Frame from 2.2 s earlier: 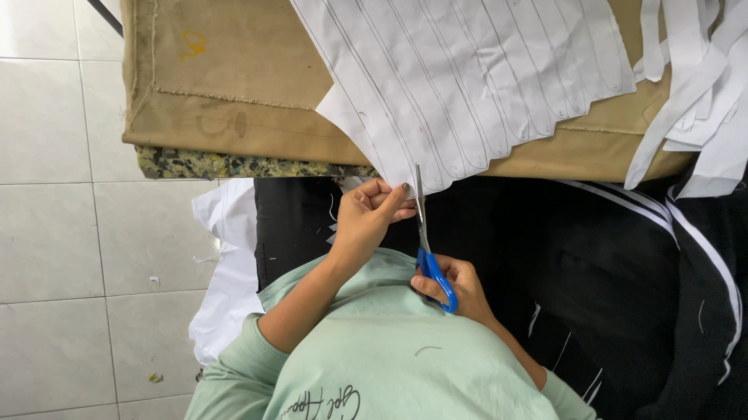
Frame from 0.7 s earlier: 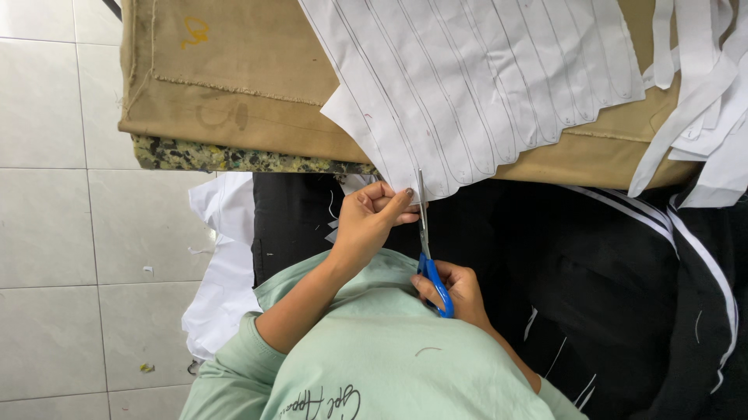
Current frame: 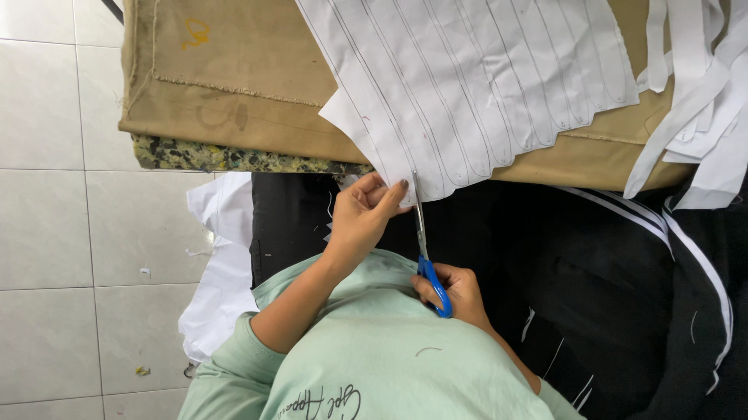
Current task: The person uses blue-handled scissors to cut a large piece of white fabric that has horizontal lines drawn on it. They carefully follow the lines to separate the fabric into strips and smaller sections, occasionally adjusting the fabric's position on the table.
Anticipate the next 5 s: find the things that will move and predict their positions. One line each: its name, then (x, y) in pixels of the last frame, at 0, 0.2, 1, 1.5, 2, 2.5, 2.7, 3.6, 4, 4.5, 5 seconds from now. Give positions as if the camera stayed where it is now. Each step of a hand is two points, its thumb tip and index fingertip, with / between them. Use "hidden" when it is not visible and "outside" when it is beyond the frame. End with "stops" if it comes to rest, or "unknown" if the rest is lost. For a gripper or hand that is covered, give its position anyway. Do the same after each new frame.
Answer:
blue-handled scissors: (424, 254) (424, 254) (423, 253) (422, 245) (422, 246) (422, 238) (420, 238) (421, 228) (420, 229) (420, 229) (422, 218)
large white fabric with drawn lines: (459, 61) (458, 60) (455, 59) (454, 61) (453, 61) (453, 60) (449, 59) (448, 57) (446, 56) (446, 56) (440, 51)
left hand: (404, 184)/(403, 185) (397, 175)/(398, 178) (396, 175)/(395, 183) (395, 177)/(395, 184) (394, 180)/(394, 188) (394, 182)/(394, 187) (393, 184)/(393, 183) (387, 161)/(391, 162) (384, 163)/(388, 164) (378, 160)/(383, 163) (383, 155)/(389, 163)
right hand: (408, 281)/(418, 296) (408, 281)/(419, 296) (409, 278)/(420, 293) (409, 271)/(420, 287) (409, 270)/(422, 287) (410, 263)/(422, 279) (408, 264)/(422, 281) (410, 255)/(423, 270) (409, 256)/(423, 273) (409, 257)/(423, 274) (414, 247)/(426, 258)

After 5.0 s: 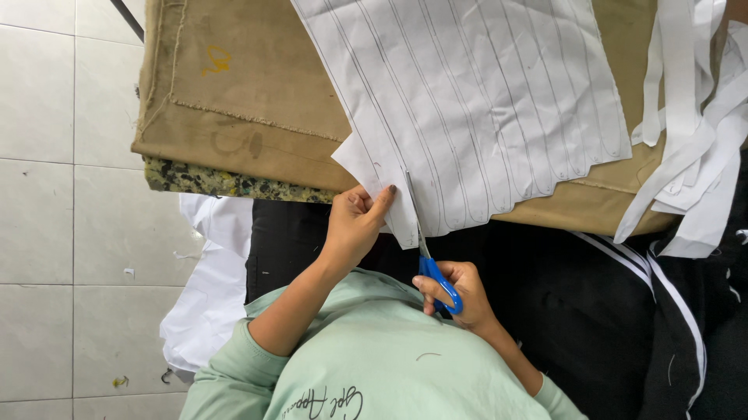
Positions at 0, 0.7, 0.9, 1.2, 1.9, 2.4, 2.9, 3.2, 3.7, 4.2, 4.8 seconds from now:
blue-handled scissors: (424, 252) (422, 252) (421, 253) (424, 247) (421, 247) (424, 242) (420, 243) (417, 243) (415, 237) (416, 231) (412, 227)
large white fabric with drawn lines: (455, 97) (452, 93) (453, 93) (452, 92) (454, 89) (448, 87) (442, 78) (445, 67) stops
left hand: (392, 191)/(397, 196) (387, 193)/(389, 200) (391, 176)/(394, 196) (391, 183)/(391, 205) (387, 171)/(392, 189) (386, 182)/(388, 202) (386, 178)/(389, 197) (375, 163)/(384, 176) (373, 168)/(381, 179) (373, 169)/(377, 188) (373, 170)/(381, 183)
right hand: (415, 280)/(426, 292) (412, 280)/(424, 294) (411, 281)/(423, 295) (414, 274)/(426, 287) (412, 273)/(422, 286) (415, 270)/(425, 282) (410, 270)/(422, 284) (409, 270)/(423, 286) (406, 264)/(422, 280) (409, 262)/(421, 277) (403, 254)/(419, 271)

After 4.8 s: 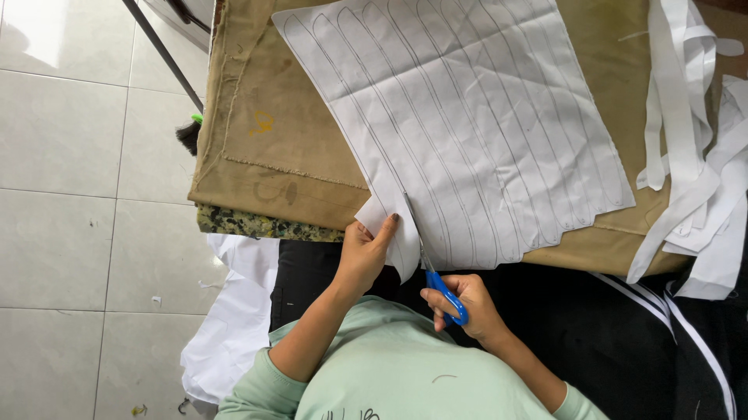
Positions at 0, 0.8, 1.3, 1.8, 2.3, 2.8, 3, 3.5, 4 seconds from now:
blue-handled scissors: (429, 267) (430, 267) (430, 268) (431, 260) (428, 251) stops
left hand: (394, 216)/(401, 227) (395, 212)/(399, 212) (395, 213)/(400, 215) (397, 213)/(403, 215) (397, 216)/(402, 217) (377, 192)/(376, 175) (380, 191)/(379, 172) (376, 194)/(375, 175) (379, 197)/(377, 179)
right hand: (421, 292)/(437, 309) (423, 293)/(436, 307) (423, 295)/(435, 307) (427, 288)/(436, 300) (422, 276)/(434, 289) stops

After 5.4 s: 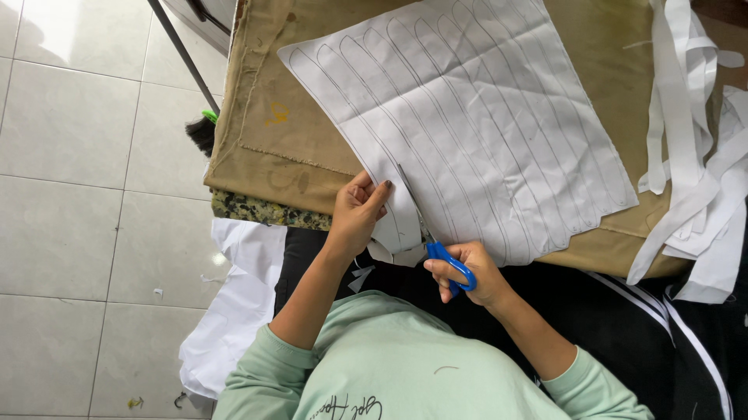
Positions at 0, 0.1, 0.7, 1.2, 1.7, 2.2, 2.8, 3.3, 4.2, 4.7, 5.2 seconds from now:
blue-handled scissors: (430, 237) (430, 238) (428, 239) (429, 233) (425, 231) (425, 232) (423, 222) (421, 225) (416, 217) stops
left hand: (388, 186)/(386, 169) (387, 187)/(386, 171) (387, 182)/(385, 161) (388, 184)/(387, 166) (387, 184)/(386, 168) (387, 177)/(386, 159) (382, 179)/(382, 164) (384, 179)/(383, 164) (368, 160)/(365, 140) (369, 160)/(365, 139) (357, 150)/(357, 132)
right hand: (426, 264)/(437, 277) (426, 264)/(438, 277) (424, 266)/(440, 279) (426, 259)/(439, 269) (425, 257)/(438, 268) (423, 257)/(437, 267) (421, 249)/(435, 260) (419, 252)/(434, 262) (413, 242)/(429, 254) stops

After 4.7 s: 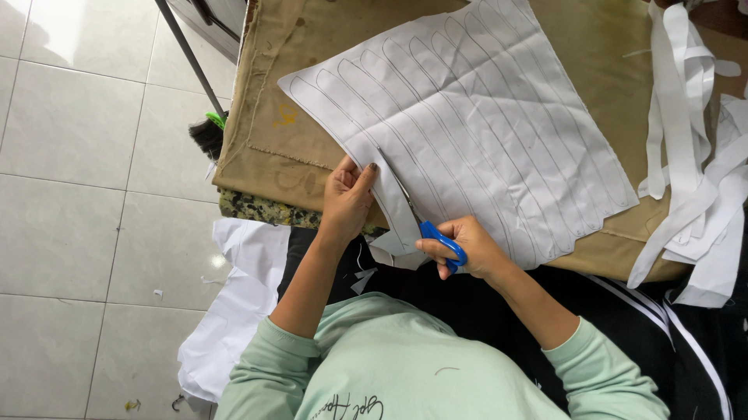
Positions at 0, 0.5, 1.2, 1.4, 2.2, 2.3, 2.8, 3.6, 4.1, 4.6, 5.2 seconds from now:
blue-handled scissors: (420, 219) (421, 215) (415, 208) (414, 209) (412, 204) (412, 204) (412, 204) (406, 194) stops
left hand: (375, 162)/(371, 142) (364, 152)/(363, 135) (366, 154)/(366, 139) (365, 153)/(365, 139) (356, 143)/(358, 129) (357, 143)/(358, 130) (356, 143)/(358, 130) (356, 143)/(359, 131) (356, 146)/(356, 133) (344, 134)/(344, 119) (345, 135)/(345, 119)
right hand: (416, 245)/(435, 257) (419, 240)/(435, 252) (412, 233)/(430, 244) (412, 234)/(430, 245) (408, 229)/(426, 239) (408, 228)/(425, 239) (407, 229)/(428, 240) (402, 221)/(422, 231) stops

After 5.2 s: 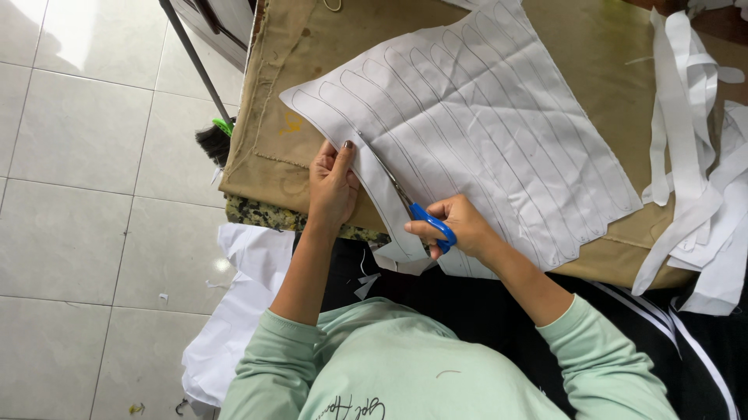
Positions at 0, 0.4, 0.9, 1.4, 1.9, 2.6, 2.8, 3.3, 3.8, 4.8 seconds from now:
blue-handled scissors: (409, 203) (402, 190) (398, 189) (398, 190) (398, 191) (398, 182) (398, 183) (399, 183) (398, 181) (392, 179)
left hand: (349, 142)/(350, 127) (351, 143)/(354, 131) (353, 142)/(355, 132) (331, 125)/(335, 113) (333, 126)/(339, 116) (335, 126)/(342, 117) (335, 125)/(342, 117) (335, 124)/(343, 118) (337, 127)/(345, 122) (319, 120)/(325, 107)
right hand: (404, 228)/(424, 238) (397, 218)/(416, 227) (394, 217)/(413, 227) (393, 217)/(413, 228) (393, 219)/(416, 229) (393, 212)/(418, 219) (393, 212)/(418, 219) (396, 211)/(421, 218) (393, 209)/(420, 216) (387, 207)/(412, 214)

